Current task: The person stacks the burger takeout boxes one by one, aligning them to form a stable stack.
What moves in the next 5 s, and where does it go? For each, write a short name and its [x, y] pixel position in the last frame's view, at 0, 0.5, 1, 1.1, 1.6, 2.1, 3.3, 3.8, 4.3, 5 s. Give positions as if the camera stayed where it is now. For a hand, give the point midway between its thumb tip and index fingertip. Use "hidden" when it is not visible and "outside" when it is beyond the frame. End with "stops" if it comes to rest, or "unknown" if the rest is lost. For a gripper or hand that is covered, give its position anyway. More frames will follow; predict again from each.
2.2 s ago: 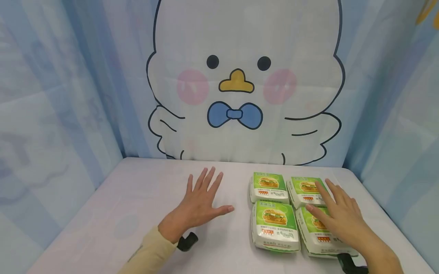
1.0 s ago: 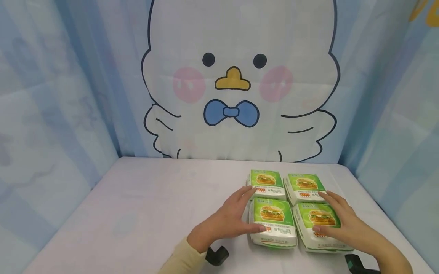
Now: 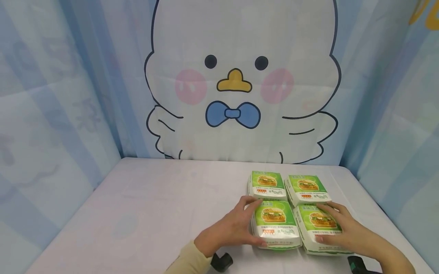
green and white burger box: [276, 225] [274, 227] [264, 221] [262, 220] [242, 215] [234, 213] [234, 222] [235, 223] [233, 228] [236, 236]
green and white burger box: [324, 229] [321, 229] [320, 228] [320, 229] [317, 226] [316, 224] [285, 207] [271, 204] [256, 205] [242, 208]
left hand: [267, 219] [264, 220] [254, 213] [252, 212] [233, 209] [226, 207] [226, 213] [229, 213] stops
right hand: [316, 217] [319, 221] [319, 223] [319, 222] [316, 220] [315, 217] [284, 200] [270, 199] [255, 201] [245, 205]

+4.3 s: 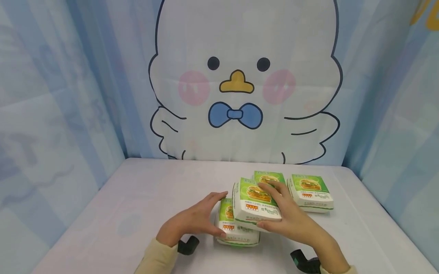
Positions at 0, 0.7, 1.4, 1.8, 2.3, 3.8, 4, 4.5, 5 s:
green and white burger box: [236, 227] [239, 235] stops
green and white burger box: [258, 204] [244, 207] [241, 205] stops
green and white burger box: [311, 193] [311, 193] [311, 193] [311, 193] [311, 193] [309, 194] [312, 198] [314, 201] [316, 206]
left hand: [229, 211] [230, 209] [226, 201] [228, 197] stops
right hand: [257, 201] [247, 205] [250, 203] [265, 195] [291, 186] [301, 199] [304, 201] [307, 200] [315, 203]

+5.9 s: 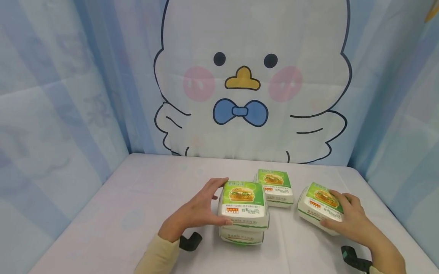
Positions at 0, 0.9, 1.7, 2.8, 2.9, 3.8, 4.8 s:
green and white burger box: [322, 207] [321, 198] [311, 191] [282, 184] [276, 185] [251, 187] [247, 187]
right hand: [325, 203] [325, 193] [314, 187] [288, 183] [283, 183] [263, 187] [264, 185]

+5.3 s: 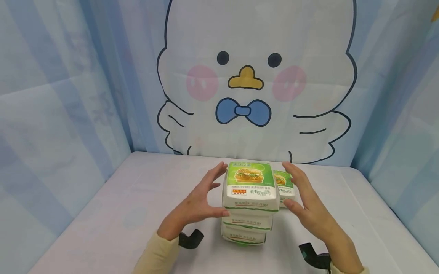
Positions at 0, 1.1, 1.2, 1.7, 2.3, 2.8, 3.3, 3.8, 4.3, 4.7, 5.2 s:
green and white burger box: [283, 188] [283, 188] [283, 188] [288, 189] [297, 200] [299, 201] [300, 200] [302, 199] [305, 190] [305, 185] [309, 177]
left hand: [231, 186] [234, 181] [235, 181] stops
right hand: [282, 179] [280, 192] [279, 192] [281, 193] [288, 200] [295, 200] [300, 200] [301, 198] [307, 187] [309, 183] [313, 177]

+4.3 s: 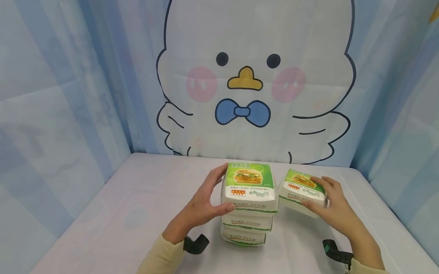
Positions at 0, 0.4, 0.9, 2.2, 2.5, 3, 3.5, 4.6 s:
green and white burger box: [250, 189] [252, 187] [252, 190] hidden [252, 190] [253, 195] [253, 200] [254, 199]
green and white burger box: [303, 193] [303, 188] [306, 181] [296, 160] [287, 160] [272, 162] [261, 167] [265, 163]
right hand: [306, 188] [308, 184] [312, 177] [304, 157] [295, 156] [281, 159] [273, 162] [275, 160]

